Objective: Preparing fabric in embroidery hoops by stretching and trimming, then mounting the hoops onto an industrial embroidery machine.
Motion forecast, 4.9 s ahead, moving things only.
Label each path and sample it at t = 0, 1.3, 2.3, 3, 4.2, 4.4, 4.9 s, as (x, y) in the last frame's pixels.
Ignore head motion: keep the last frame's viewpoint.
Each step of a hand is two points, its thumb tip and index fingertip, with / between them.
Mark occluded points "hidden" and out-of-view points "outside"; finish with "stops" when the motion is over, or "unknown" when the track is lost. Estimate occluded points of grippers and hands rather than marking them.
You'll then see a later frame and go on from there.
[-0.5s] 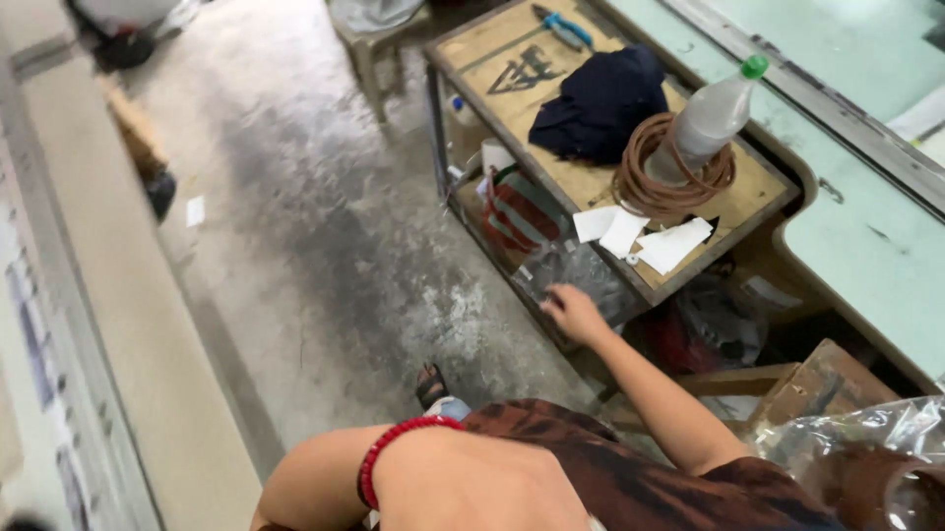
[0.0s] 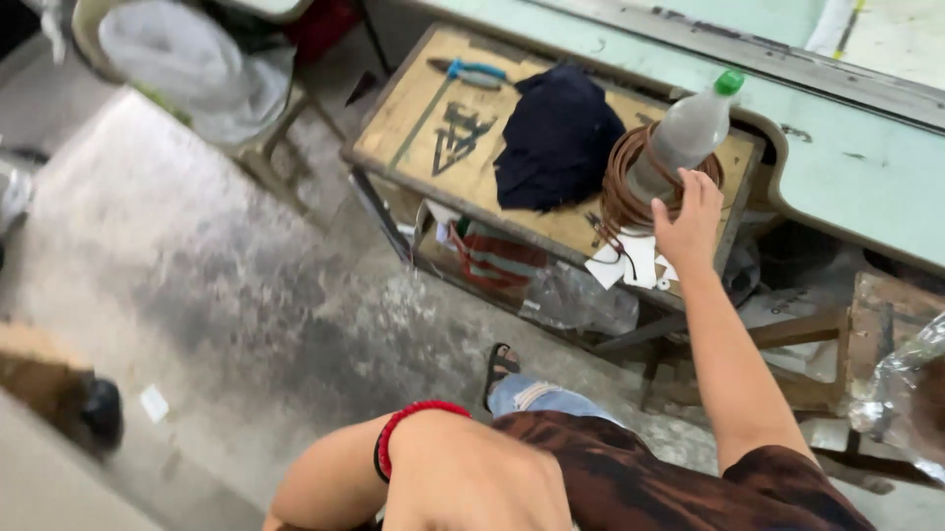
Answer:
brown outer hoop ring: hidden (476, 48) (465, 112) (466, 86) stops
brown inner hoop ring: hidden (470, 34) (462, 101) (465, 75) (450, 19) stops
curved navy fabric piece: hidden hidden hidden hidden (467, 61) (458, 57) (458, 127)
left hand: outside (417, 49)/(430, 0) (434, 112)/(434, 92) (436, 85)/(444, 89) (452, 45)/(449, 42) (440, 58)/(437, 12) (438, 116)/(453, 106)
right hand: (654, 196)/(677, 167) (484, 54)/(490, 47) (486, 113)/(498, 96) (498, 88)/(508, 70) (466, 63)/(498, 50) (465, 42)/(533, 11) (471, 126)/(469, 116)

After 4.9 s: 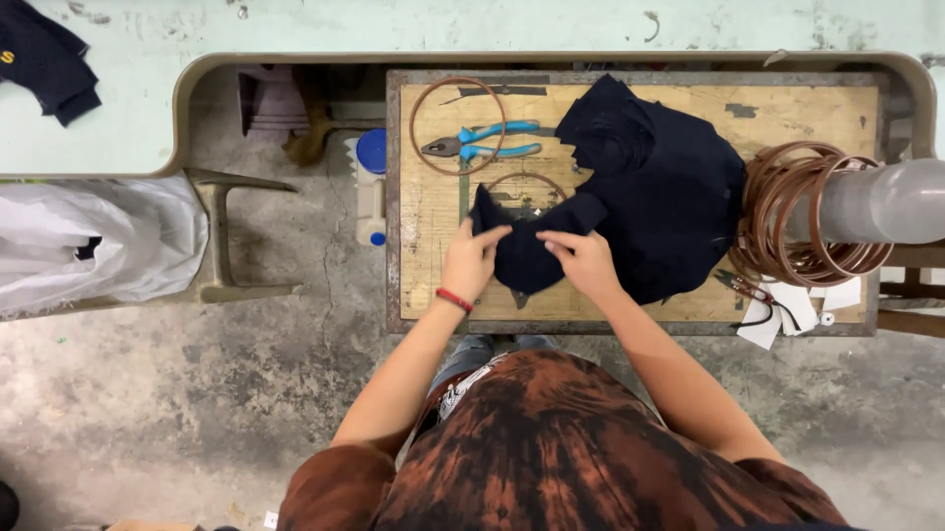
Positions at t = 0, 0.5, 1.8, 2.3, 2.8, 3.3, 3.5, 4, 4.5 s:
brown inner hoop ring: (458, 125) (458, 125) (458, 125) (476, 141) (523, 216) stops
left hand: (493, 245)/(508, 228) (515, 292)/(525, 245) (528, 280)/(524, 240) (479, 190)/(479, 183) (512, 251)/(509, 221) (508, 265)/(483, 198) (507, 276)/(485, 201) stops
right hand: (546, 247)/(539, 236) (542, 246)/(537, 231) (532, 254)/(525, 251) (567, 231)/(559, 222) (568, 230)/(563, 210) (545, 265)/(561, 206) (542, 271)/(553, 206) (543, 262)/(547, 203) (542, 262)/(545, 207)

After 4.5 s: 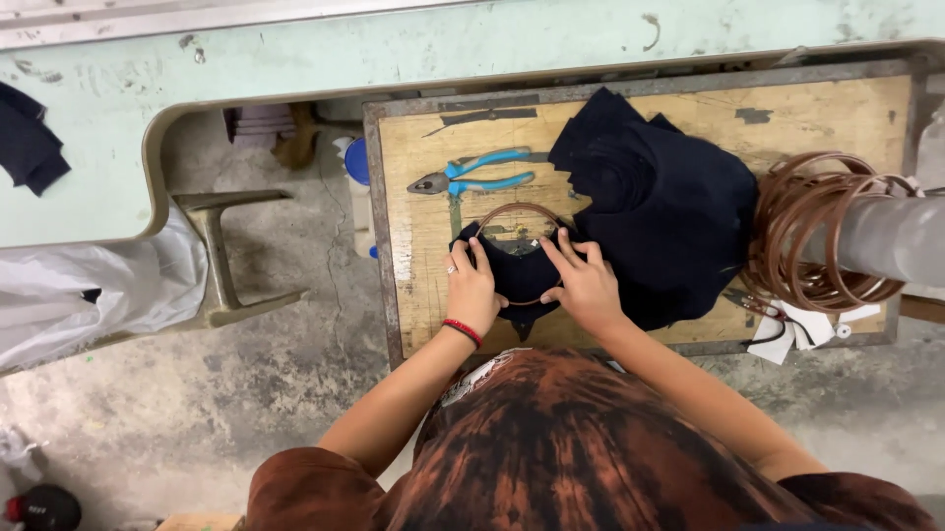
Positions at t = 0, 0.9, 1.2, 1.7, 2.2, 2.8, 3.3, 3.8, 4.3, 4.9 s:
brown outer hoop ring: (521, 254) (522, 270) (522, 277) (522, 272) (516, 277) (607, 408) outside outside hidden hidden
brown inner hoop ring: (521, 254) (522, 270) (523, 276) (522, 271) (516, 275) (603, 402) outside outside hidden hidden
curved navy fabric piece: (521, 277) (521, 284) (522, 289) (522, 285) (516, 288) (587, 400) outside outside hidden hidden
left hand: (507, 305)/(474, 240) (515, 317)/(515, 318) (518, 311)/(510, 315) (510, 330)/(530, 304) (484, 302)/(493, 300) (550, 354)/(557, 341) (666, 500)/(663, 491) outside outside (543, 476)/(539, 454)
right hand: (543, 296)/(543, 239) (530, 310)/(533, 312) (530, 309)/(534, 311) (555, 291)/(553, 290) (556, 302)/(544, 296) (622, 425)/(629, 412) outside outside outside (844, 406)/(901, 374)

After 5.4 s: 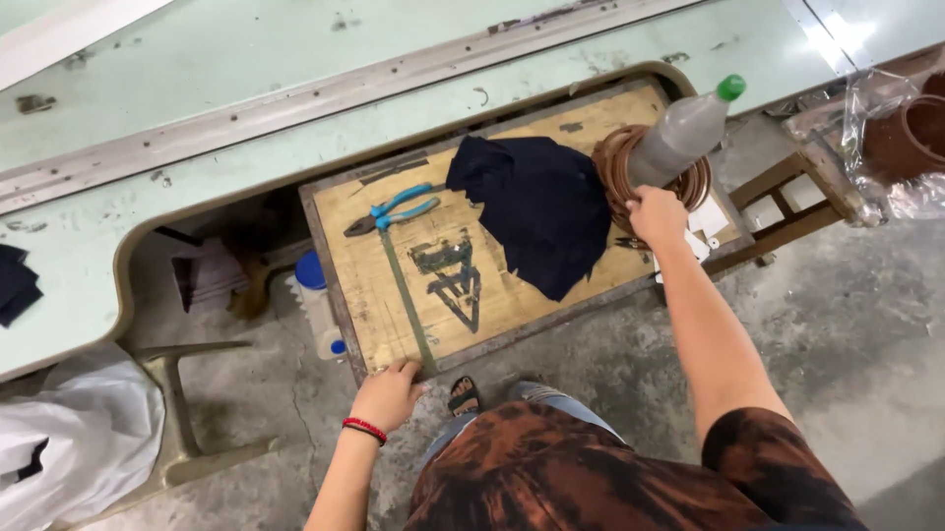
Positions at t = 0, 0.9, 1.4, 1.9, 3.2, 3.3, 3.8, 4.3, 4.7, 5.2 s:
brown outer hoop ring: hidden (507, 322) (458, 262) (453, 255) stops
brown inner hoop ring: hidden (508, 325) (459, 265) (453, 258) stops
left hand: (425, 384)/(419, 367) (464, 328)/(461, 313) (430, 279)/(413, 264) (432, 290)/(409, 269) (460, 294)/(407, 257) (461, 294)/(407, 259) (452, 297)/(410, 262) (453, 297)/(408, 254) (455, 309)/(411, 261) (444, 295)/(448, 291)
right hand: (631, 199)/(636, 196) (519, 289)/(511, 283) (487, 266)/(489, 232) (486, 247)/(478, 222) (474, 251)/(476, 220) (475, 249)/(476, 219) (488, 252)/(477, 220) (475, 249)/(469, 220) (485, 253)/(469, 221) (483, 239)/(475, 211)

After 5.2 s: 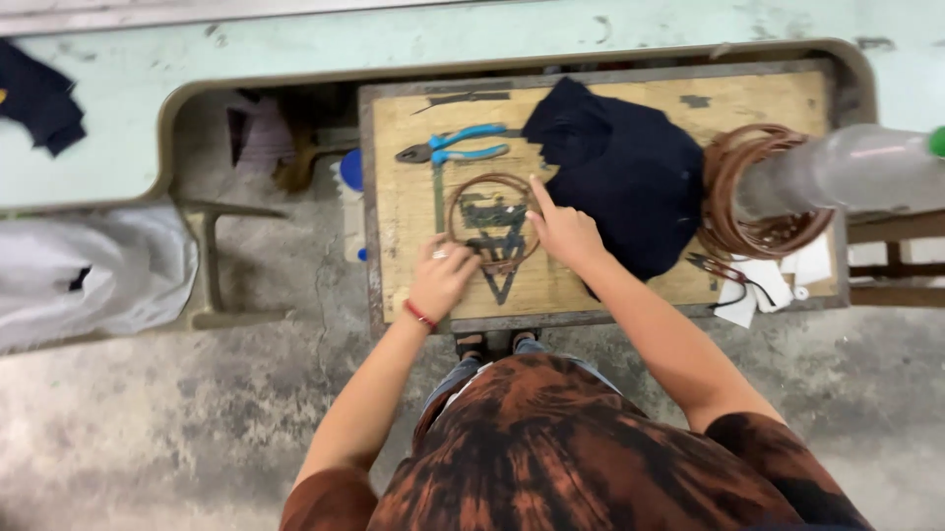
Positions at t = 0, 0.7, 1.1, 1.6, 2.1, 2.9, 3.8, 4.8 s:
brown inner hoop ring: (493, 220) (447, 132) stops
curved navy fabric piece: hidden (650, 185) (652, 177) (647, 170) (648, 133) (560, 201) (498, 235) (499, 243)
left hand: (474, 262)/(479, 259) (456, 211)/(465, 198) (477, 259)/(485, 252) (487, 266)/(496, 260) (518, 272)/(524, 256) (512, 260)/(512, 238) (470, 239)/(475, 227) (511, 279)/(501, 235)
right hand: (534, 215)/(536, 180) (648, 163)/(678, 142) (647, 149)/(674, 134) (663, 140)/(669, 140) (680, 127)/(662, 118) (553, 206)/(547, 192) (524, 241)/(508, 229) (525, 245)/(507, 230)

